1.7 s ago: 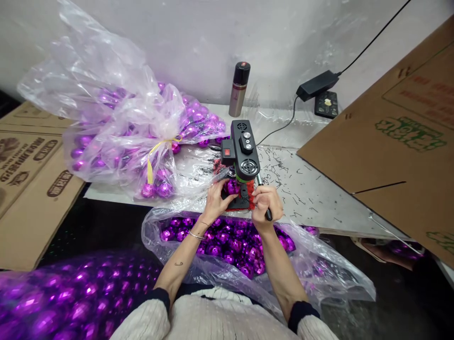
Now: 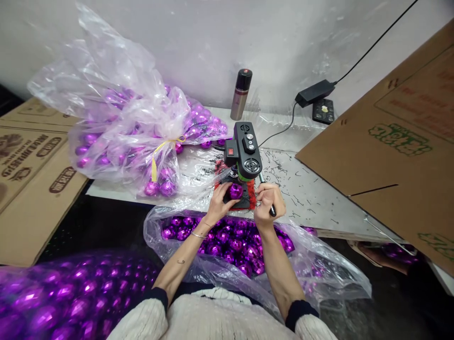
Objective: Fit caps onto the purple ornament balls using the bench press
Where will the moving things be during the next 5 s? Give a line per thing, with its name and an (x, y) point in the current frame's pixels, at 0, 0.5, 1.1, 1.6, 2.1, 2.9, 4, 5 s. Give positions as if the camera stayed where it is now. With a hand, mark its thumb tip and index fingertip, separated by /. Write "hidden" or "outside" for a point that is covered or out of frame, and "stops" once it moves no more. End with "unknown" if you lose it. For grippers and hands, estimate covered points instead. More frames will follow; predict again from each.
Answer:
clear bag of purple balls with yellow tie: (135, 127) (135, 127) (140, 119) (143, 123) stops
purple ornament ball: hidden hidden hidden (202, 168) (212, 170) (232, 187) (236, 189) (236, 191)
left hand: (238, 200)/(232, 184) (199, 193)/(183, 181) (172, 166)/(172, 159) (192, 169)/(189, 161) (219, 176)/(212, 164) (236, 194)/(231, 178) (243, 196)/(233, 181) (241, 201)/(234, 184)

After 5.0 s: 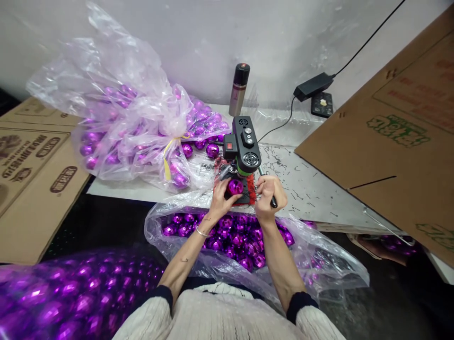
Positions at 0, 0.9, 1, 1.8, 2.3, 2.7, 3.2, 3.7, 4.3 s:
bench press lever with black grip: (272, 198) (267, 201) (271, 200) (272, 197) (263, 203) (258, 205) (274, 196) (268, 201) (268, 201)
purple ornament ball: (212, 150) (212, 155) (214, 165) (235, 183) (237, 184) (237, 186) (232, 193) hidden hidden
left hand: (241, 197)/(233, 180) (217, 153)/(215, 154) (216, 162)/(213, 162) (239, 190)/(231, 177) (239, 192)/(232, 178) (239, 192)/(232, 178) (236, 206)/(228, 188) (232, 230)/(232, 217) (191, 156)/(192, 147)
right hand: (265, 184)/(254, 194) (263, 186)/(253, 197) (265, 183)/(255, 195) (265, 181)/(254, 191) (258, 193)/(249, 198) (257, 196)/(248, 199) (268, 179)/(257, 194) (264, 186)/(253, 197) (263, 187)/(254, 198)

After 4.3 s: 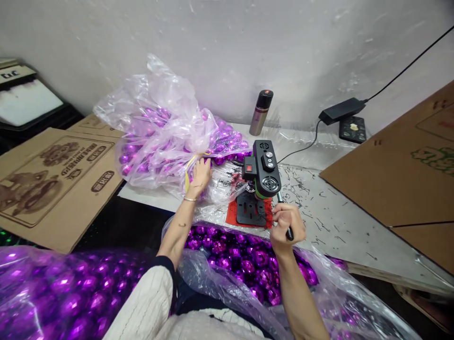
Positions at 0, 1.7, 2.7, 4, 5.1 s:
purple ornament ball: hidden (234, 162) (242, 198) (253, 205) (250, 226)
left hand: (210, 170)/(212, 162) (238, 169)/(233, 159) (248, 202)/(240, 192) (256, 212)/(250, 196) (251, 238)/(250, 217)

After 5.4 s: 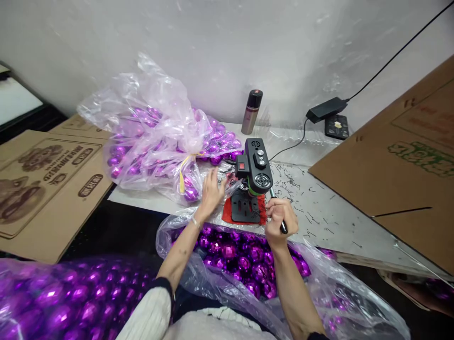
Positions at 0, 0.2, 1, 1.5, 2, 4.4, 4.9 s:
bench press lever with black grip: (282, 223) (281, 224) (281, 223) (281, 224) (285, 222) (285, 211) (285, 211)
purple ornament ball: hidden hidden (229, 171) (219, 181) (226, 196) hidden hidden
left hand: (225, 180)/(219, 168) (220, 162)/(216, 152) (227, 172)/(230, 165) (219, 181)/(217, 173) (220, 192)/(226, 193) (173, 191)/(165, 189) unknown
right hand: (277, 208)/(266, 218) (275, 208)/(265, 218) (275, 208)/(265, 218) (275, 208)/(265, 218) (278, 204)/(267, 215) (203, 217)/(201, 201) unknown

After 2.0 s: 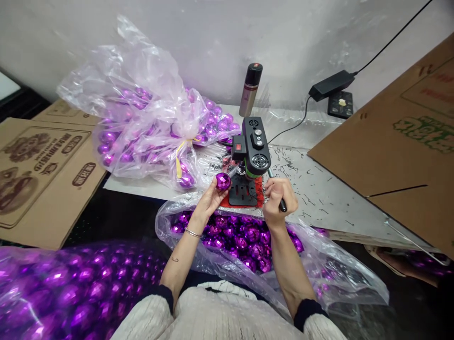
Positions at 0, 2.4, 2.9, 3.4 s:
bench press lever with black grip: (281, 202) (281, 192) stops
clear bag of purple balls with yellow tie: (155, 121) (155, 121) (150, 121) (144, 122)
left hand: (217, 177)/(223, 178) (169, 177)/(160, 175) unknown
right hand: (275, 185)/(263, 196) (200, 201)/(197, 186) unknown

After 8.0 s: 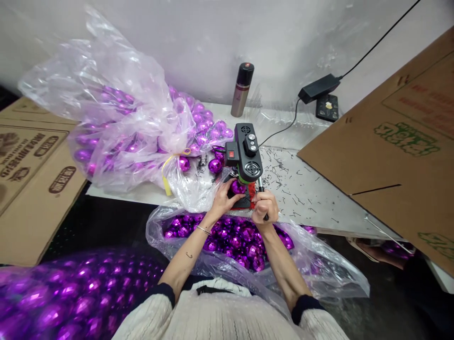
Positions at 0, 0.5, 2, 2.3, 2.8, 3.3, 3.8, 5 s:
bench press lever with black grip: (265, 212) (275, 206) (279, 203) (279, 205) (266, 212) (265, 213) (264, 210) (274, 207)
purple ornament ball: (238, 187) (236, 203) hidden hidden hidden hidden hidden hidden
purple ornament ball: (215, 166) (215, 166) (234, 188) (237, 187) (238, 188) (238, 189) (238, 186) hidden
left hand: (244, 195)/(236, 179) (241, 216)/(233, 190) (239, 198)/(234, 180) (243, 196)/(237, 178) (242, 196)/(234, 180) (243, 197)/(235, 180) (243, 195)/(235, 178) (226, 158)/(223, 152)
right hand: (257, 207)/(251, 209) (270, 192)/(260, 205) (272, 186)/(262, 200) (271, 188)/(261, 201) (261, 202)/(254, 208) (261, 207)/(253, 210) (260, 203)/(252, 209) (268, 194)/(259, 207)

